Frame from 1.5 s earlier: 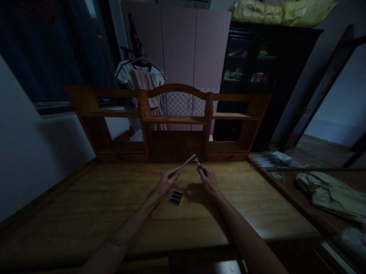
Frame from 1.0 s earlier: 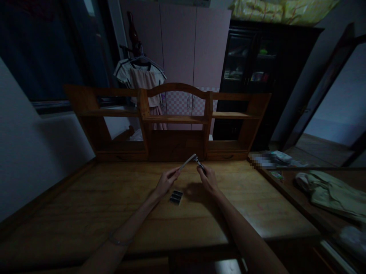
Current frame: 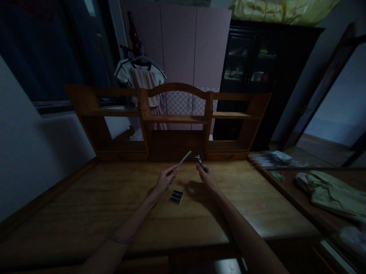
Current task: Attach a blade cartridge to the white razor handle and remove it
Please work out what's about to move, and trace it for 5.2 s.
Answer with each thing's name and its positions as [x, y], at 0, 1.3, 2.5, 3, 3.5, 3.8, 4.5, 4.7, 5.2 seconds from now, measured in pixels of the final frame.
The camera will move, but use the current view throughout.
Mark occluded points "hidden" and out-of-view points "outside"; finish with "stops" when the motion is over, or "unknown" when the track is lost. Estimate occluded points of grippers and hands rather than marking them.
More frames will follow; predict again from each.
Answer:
white and black razor handle: [202, 165] [201, 175] stops

